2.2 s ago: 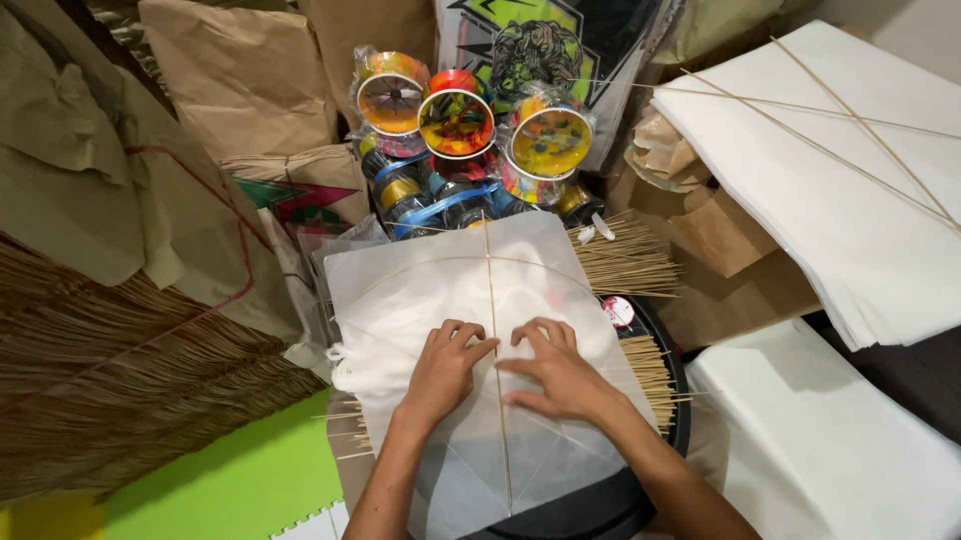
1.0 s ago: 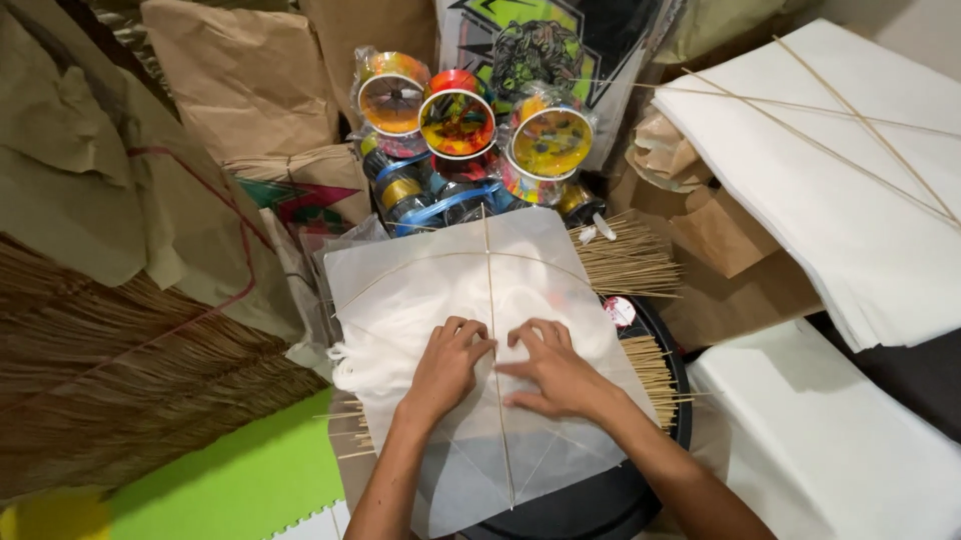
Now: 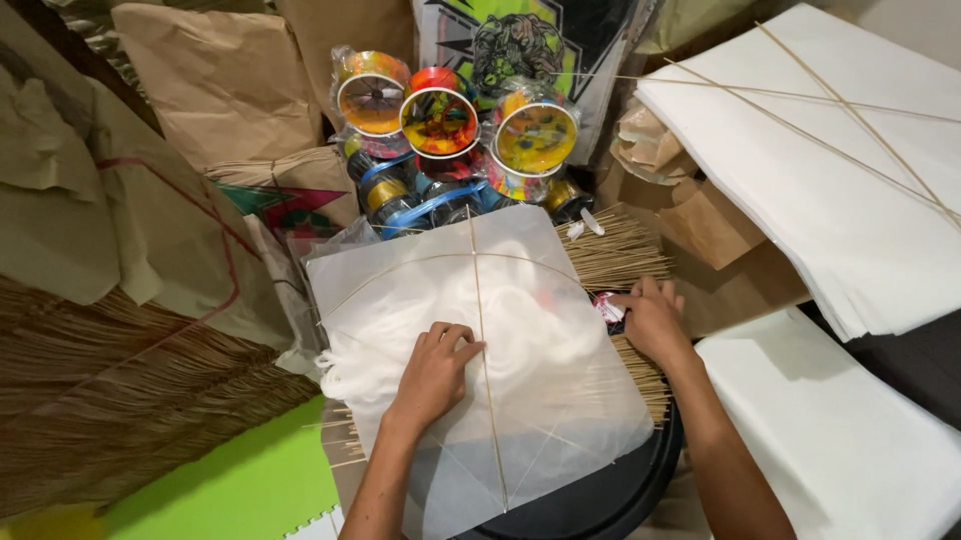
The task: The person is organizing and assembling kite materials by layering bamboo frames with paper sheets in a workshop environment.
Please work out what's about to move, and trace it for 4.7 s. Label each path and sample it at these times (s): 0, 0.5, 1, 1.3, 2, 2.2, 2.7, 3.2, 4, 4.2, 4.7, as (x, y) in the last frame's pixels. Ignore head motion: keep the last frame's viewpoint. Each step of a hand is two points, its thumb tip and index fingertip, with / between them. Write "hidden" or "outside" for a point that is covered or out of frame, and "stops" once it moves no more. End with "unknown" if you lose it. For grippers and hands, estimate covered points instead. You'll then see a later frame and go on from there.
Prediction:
left hand: (452, 360)/(481, 353) (457, 360)/(481, 353) (472, 360)/(482, 351) stops
right hand: (632, 316)/(611, 309) (531, 396)/(498, 388) (521, 402)/(494, 397) (518, 418)/(498, 419) (630, 315)/(609, 309) (628, 316)/(612, 311) (575, 360)/(547, 350) (523, 422)/(497, 422) (620, 322)/(601, 305) (633, 313)/(610, 301) (633, 313)/(613, 300)

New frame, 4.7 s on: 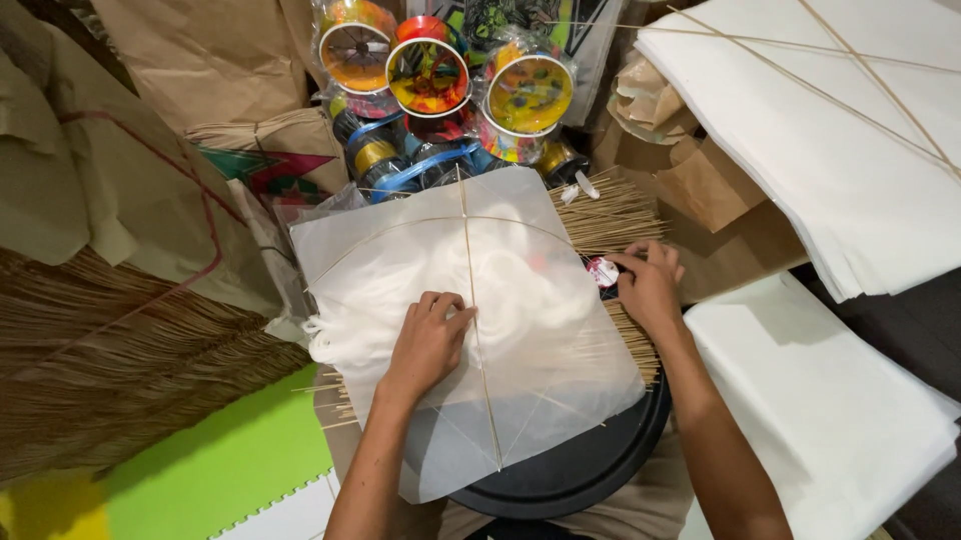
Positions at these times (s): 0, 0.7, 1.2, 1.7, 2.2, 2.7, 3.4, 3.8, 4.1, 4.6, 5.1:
right hand: (627, 277)/(608, 264) (513, 396)/(489, 394) (512, 399)/(492, 394) (544, 343)/(526, 315) (625, 286)/(607, 275) (618, 289)/(602, 269) (519, 412)/(495, 412) (527, 409)/(501, 415) (623, 275)/(605, 265) (621, 277)/(606, 272) (567, 330)/(550, 333)

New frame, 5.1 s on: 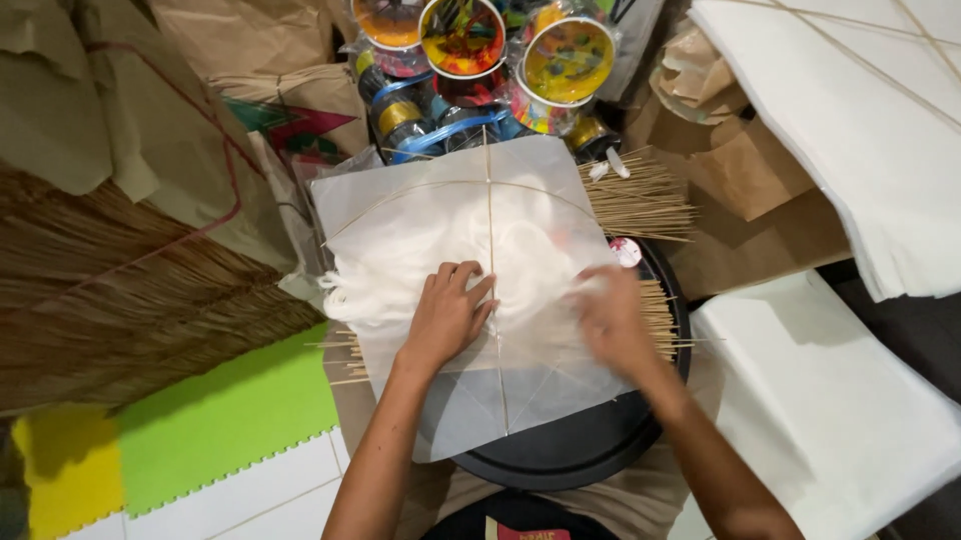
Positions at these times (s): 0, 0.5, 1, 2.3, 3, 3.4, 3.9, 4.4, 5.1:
left hand: (491, 304)/(492, 282) (491, 303)/(493, 281) (494, 298)/(493, 279) (494, 310)/(495, 286) (500, 320)/(503, 304) (496, 418)/(512, 412) (486, 428)/(496, 428) stops
right hand: (588, 309)/(569, 310) (531, 400)/(505, 399) (536, 429)/(510, 428) (657, 276)/(642, 253) (541, 423)/(510, 426) (545, 435)/(519, 436) (540, 440)/(515, 442) (541, 441)/(510, 443) (542, 414)/(513, 409)

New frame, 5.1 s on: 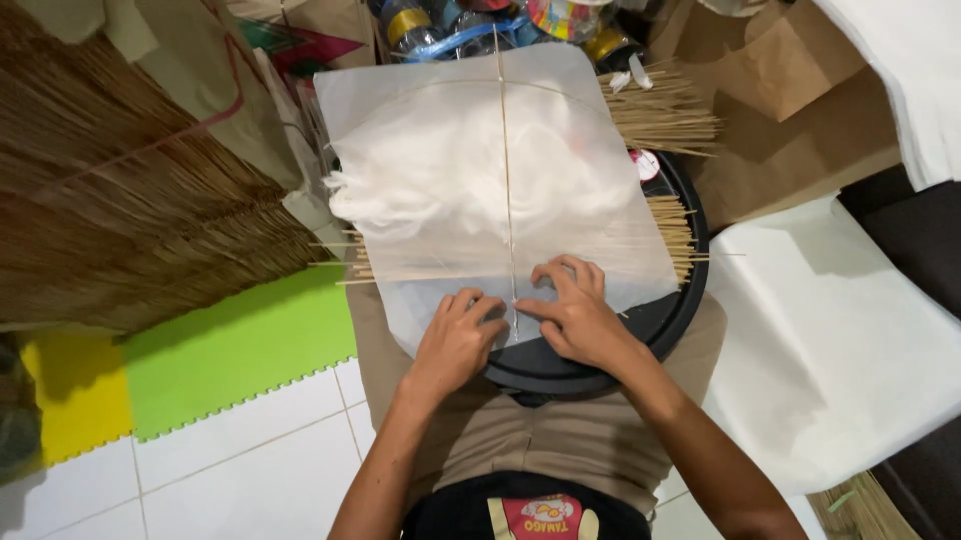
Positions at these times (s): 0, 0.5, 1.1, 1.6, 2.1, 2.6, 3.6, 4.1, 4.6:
bamboo kite frame: (508, 164) (508, 164) (508, 164) (504, 175) (502, 165) (506, 143) (507, 124) (504, 113) (490, 69)
translucent white paper sheet: (493, 197) (493, 197) (493, 197) (493, 197) (488, 199) (496, 192) (495, 185) (496, 174) (504, 149)
left hand: (496, 326)/(501, 330) (498, 316)/(496, 325) (500, 258)/(501, 262) (457, 112)/(465, 92) (450, 81)/(459, 61) (465, 67)/(464, 24) (474, 41)/(478, 35) (471, 8)/(481, 15) outside
right hand: (549, 315)/(518, 311) (542, 239)/(517, 228) (534, 97)/(508, 88) (525, 91)/(507, 80) (520, 81)/(507, 62) (529, 46)/(520, 6) (537, 26)/outside (542, 9)/outside outside

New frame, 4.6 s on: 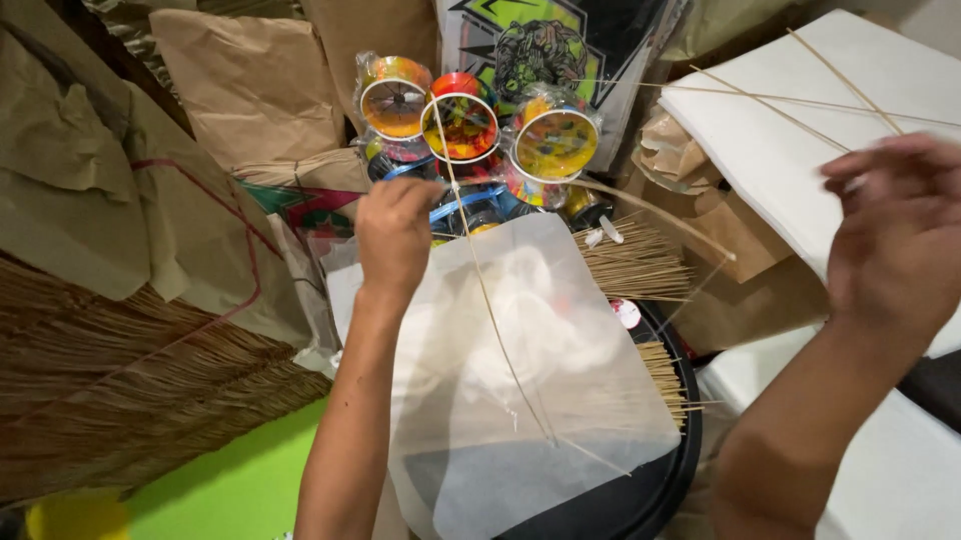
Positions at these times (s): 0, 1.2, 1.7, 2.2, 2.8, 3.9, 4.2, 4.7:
bamboo kite frame: (483, 293) (506, 290) (571, 250) (505, 317) (496, 350) (487, 346) (483, 348) (478, 344)
left hand: (431, 191)/(440, 191) (457, 184)/(471, 186) (458, 209)/(450, 189) (280, 294)/(312, 276) (351, 303)/(329, 279) (348, 290)/(315, 268) (353, 300)/(310, 279) (360, 304)/(322, 279)
right hand: (892, 169)/(892, 153) (517, 184)/(510, 167) (595, 108)/(592, 106) (489, 193)/(478, 198) (443, 290)/(444, 292) (424, 342)/(433, 338) (424, 341)/(432, 337) (414, 343)/(422, 337)

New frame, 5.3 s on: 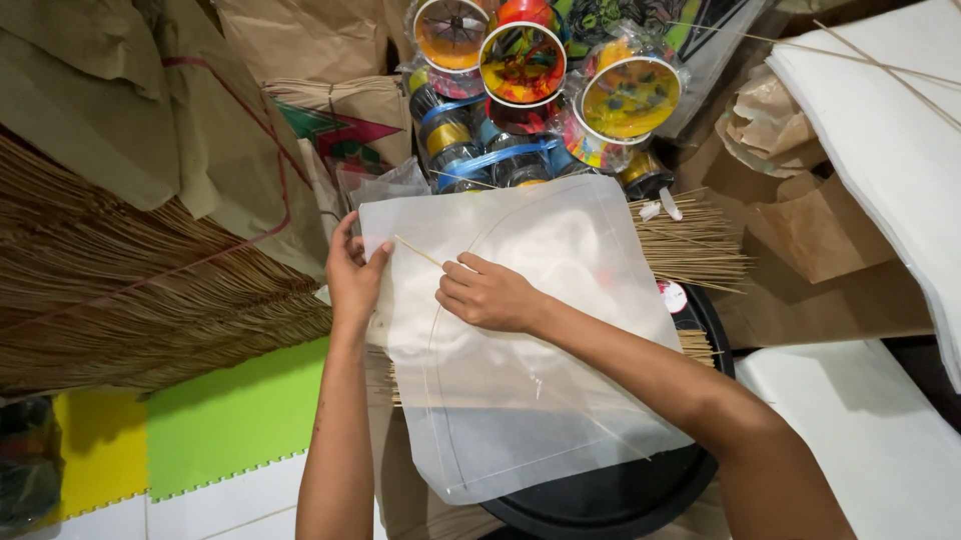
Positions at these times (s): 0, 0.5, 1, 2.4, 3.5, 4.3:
bamboo kite frame: (506, 305) (506, 306) (507, 307) (532, 318) (528, 318) (519, 314)
left hand: (388, 245)/(354, 213) (386, 246)/(352, 215) (385, 245)/(353, 215) (447, 276)/(452, 266) (457, 284)/(458, 266) (454, 291)/(457, 273)
right hand: (440, 294)/(447, 292) (441, 295)/(447, 293) (440, 293)/(447, 292) (579, 255)/(567, 247) (619, 375)/(621, 365) (621, 379)/(617, 376)

